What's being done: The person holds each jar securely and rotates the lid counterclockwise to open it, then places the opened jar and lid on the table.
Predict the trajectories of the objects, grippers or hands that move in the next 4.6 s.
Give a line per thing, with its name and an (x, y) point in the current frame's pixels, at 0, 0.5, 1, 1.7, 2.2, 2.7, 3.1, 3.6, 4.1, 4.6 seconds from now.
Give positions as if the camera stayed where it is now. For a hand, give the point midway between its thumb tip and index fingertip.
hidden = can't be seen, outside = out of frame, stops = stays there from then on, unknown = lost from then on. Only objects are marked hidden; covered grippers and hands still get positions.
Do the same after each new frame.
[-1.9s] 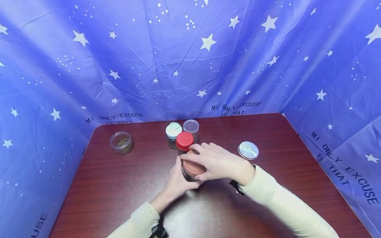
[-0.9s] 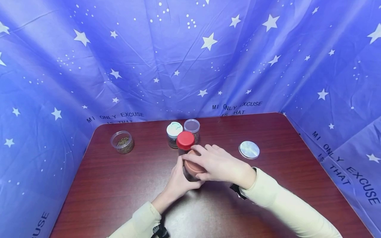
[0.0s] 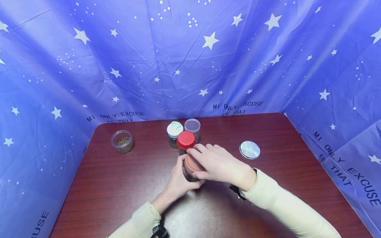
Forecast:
orange lid: (194, 163) (194, 162) (195, 163) (195, 162) (194, 163) (195, 164) (195, 164) (196, 166) (201, 164) (225, 152)
right hand: (197, 162) (193, 161) (196, 163) (193, 160) (196, 162) (197, 167) (193, 164) (198, 169) (203, 168) (227, 150)

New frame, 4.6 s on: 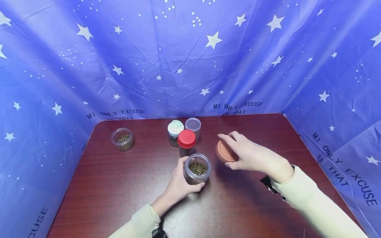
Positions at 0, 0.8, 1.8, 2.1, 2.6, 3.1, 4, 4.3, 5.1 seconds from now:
orange lid: (226, 151) (260, 142) (266, 148) (266, 149) (266, 148) (267, 149) stops
wide clear jar of green grains: (197, 171) (196, 170) (196, 171) (196, 171) (195, 170) (194, 170) (181, 164) (170, 160) (145, 140)
left hand: (202, 172) (201, 173) (201, 173) (202, 173) (201, 173) (200, 172) (187, 166) (176, 161) (151, 143)
right hand: (228, 150) (264, 143) (272, 150) (272, 150) (270, 150) (260, 142) (227, 155) (226, 158) (228, 160)

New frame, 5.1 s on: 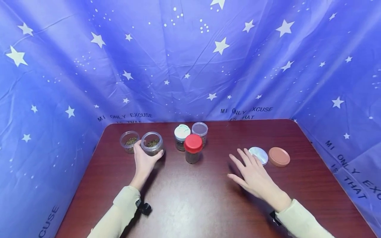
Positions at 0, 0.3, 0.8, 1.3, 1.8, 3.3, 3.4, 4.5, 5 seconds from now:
left hand: (157, 146) (156, 144) (154, 143) (151, 143) (150, 142) (198, 172) (199, 173) stops
right hand: (235, 166) (235, 166) (234, 167) (234, 168) (233, 169) (223, 168) (224, 165) (203, 133) (204, 134)

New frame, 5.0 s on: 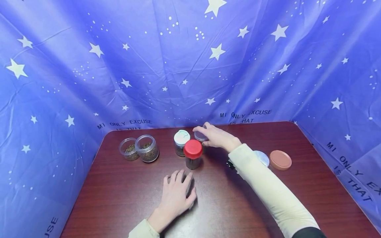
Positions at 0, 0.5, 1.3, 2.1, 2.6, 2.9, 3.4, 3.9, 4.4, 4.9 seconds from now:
slim clear jar of brown leaves: (203, 143) (210, 147) (212, 167) (208, 176) (208, 176) (203, 177) (204, 176) (203, 177) (202, 177) (196, 177)
clear plastic lid: (201, 135) (210, 138) (222, 158) (222, 169) (221, 169) (217, 170) (213, 171) (211, 172) (205, 169) (198, 169)
left hand: (198, 181) (197, 181) (191, 179) (186, 179) (194, 184) (205, 178) (210, 177) (210, 178) (208, 177) (205, 177)
right hand: (203, 138) (212, 141) (219, 159) (220, 171) (218, 171) (214, 172) (210, 173) (209, 172) (214, 167) (219, 167)

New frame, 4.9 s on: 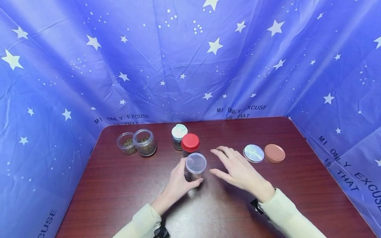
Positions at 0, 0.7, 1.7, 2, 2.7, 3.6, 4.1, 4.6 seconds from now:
right hand: (216, 160) (204, 161) (197, 167) stops

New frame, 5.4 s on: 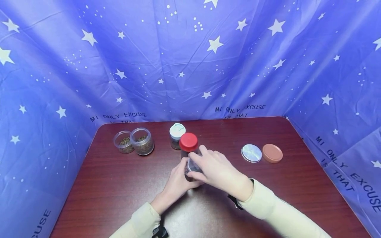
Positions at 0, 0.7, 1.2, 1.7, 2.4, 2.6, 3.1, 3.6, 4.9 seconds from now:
clear plastic lid: (195, 165) (196, 168) (196, 166) (197, 169) (195, 166) (196, 168) (197, 171) (196, 167) (197, 172)
right hand: (195, 168) (196, 173) (197, 168) (200, 173) (197, 166) (198, 169) (202, 175) (196, 167) (203, 175)

